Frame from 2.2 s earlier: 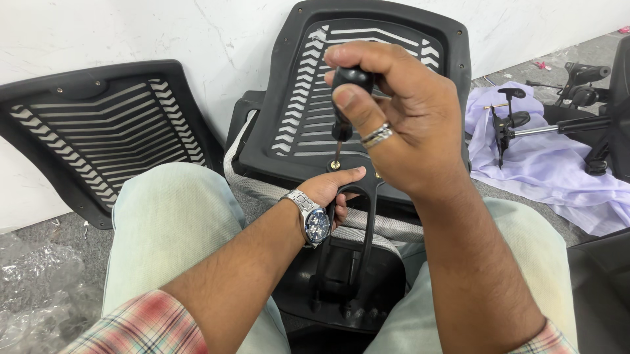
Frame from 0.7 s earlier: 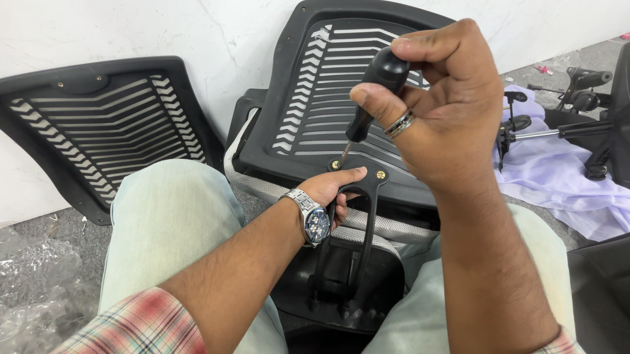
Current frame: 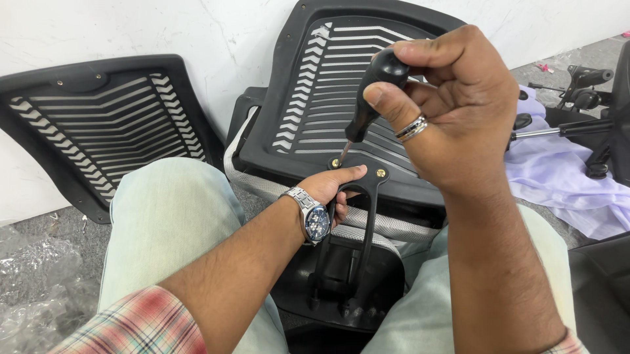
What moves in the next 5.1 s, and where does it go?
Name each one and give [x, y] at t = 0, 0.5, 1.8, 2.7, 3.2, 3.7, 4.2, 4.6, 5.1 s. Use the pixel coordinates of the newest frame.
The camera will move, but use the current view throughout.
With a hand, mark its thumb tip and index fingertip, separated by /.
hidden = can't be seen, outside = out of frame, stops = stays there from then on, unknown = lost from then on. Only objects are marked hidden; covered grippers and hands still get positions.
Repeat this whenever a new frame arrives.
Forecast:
black-handled screwdriver: [372, 95] [368, 100] [369, 96] [361, 91] [352, 98] [363, 99] [370, 99] [374, 100] [364, 100]
right hand: [375, 84]/[406, 59] [363, 101]/[388, 58] [387, 85]/[399, 59] [347, 85]/[370, 45] [353, 96]/[358, 57] [339, 106]/[375, 68] [369, 103]/[378, 57] [362, 100]/[383, 67] [373, 111]/[372, 62]

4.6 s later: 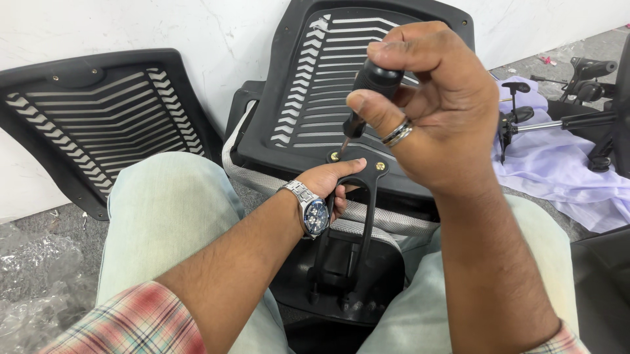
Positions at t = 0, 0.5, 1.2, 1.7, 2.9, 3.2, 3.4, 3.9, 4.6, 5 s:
right hand: [356, 97]/[377, 62] [367, 107]/[365, 57] [358, 111]/[372, 60] [377, 100]/[382, 43] [355, 101]/[365, 60] [338, 113]/[379, 75] [333, 114]/[374, 66] [382, 84]/[379, 38] [355, 107]/[365, 70] [369, 100]/[370, 50]

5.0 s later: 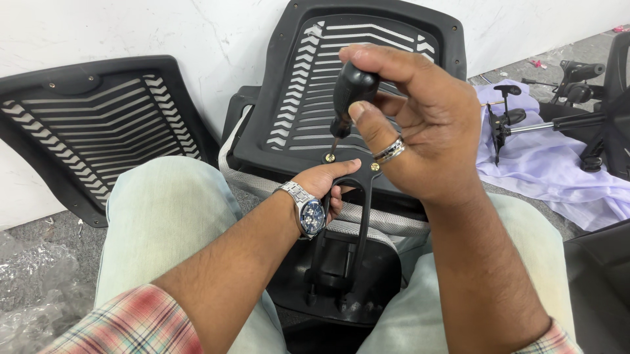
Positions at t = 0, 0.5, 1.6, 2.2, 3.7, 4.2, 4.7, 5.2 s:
black-handled screwdriver: [349, 99] [361, 98] [364, 95] [366, 94] [360, 94] [363, 94] [352, 101] [370, 91]
right hand: [358, 104]/[357, 57] [351, 103]/[379, 64] [367, 103]/[391, 53] [351, 102]/[395, 61] [355, 99]/[375, 56] [352, 97]/[375, 61] [342, 113]/[363, 65] [357, 100]/[387, 60]

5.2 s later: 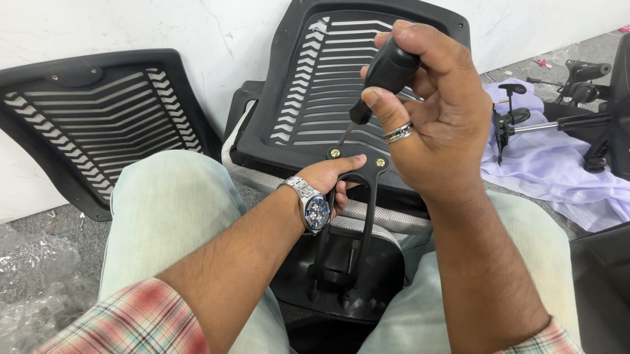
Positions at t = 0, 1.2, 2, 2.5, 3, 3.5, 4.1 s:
black-handled screwdriver: [380, 83] [364, 92] [340, 98] [341, 97] [357, 89] [348, 92] [358, 94]
right hand: [366, 92]/[399, 49] [357, 104]/[380, 60] [345, 109]/[342, 65] [337, 114]/[338, 62] [339, 96]/[361, 65] [344, 101]/[353, 64] [338, 99]/[351, 50]

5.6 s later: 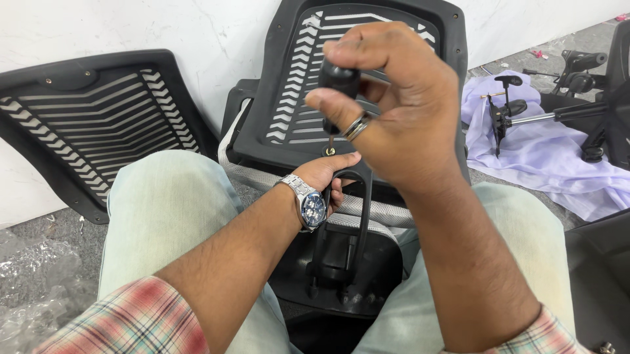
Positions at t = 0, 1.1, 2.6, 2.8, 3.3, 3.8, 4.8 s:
black-handled screwdriver: [337, 90] [344, 83] [341, 88] [349, 85] [357, 89] [350, 93] [349, 92]
right hand: [315, 100]/[336, 66] [315, 86]/[340, 62] [342, 92]/[343, 45] [327, 83]/[348, 49] [357, 86]/[357, 34] [327, 101]/[346, 56] [339, 97]/[349, 53]

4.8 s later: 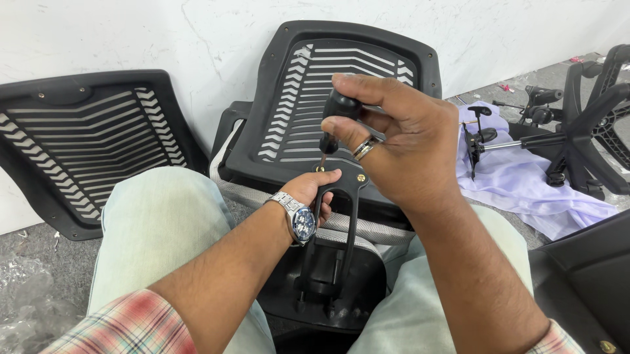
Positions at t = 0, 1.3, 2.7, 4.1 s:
black-handled screwdriver: [338, 118] [344, 115] [349, 113] [354, 113]
right hand: [329, 122]/[338, 83] [341, 118]/[346, 70] [324, 109]/[363, 80] [364, 106]/[361, 59]

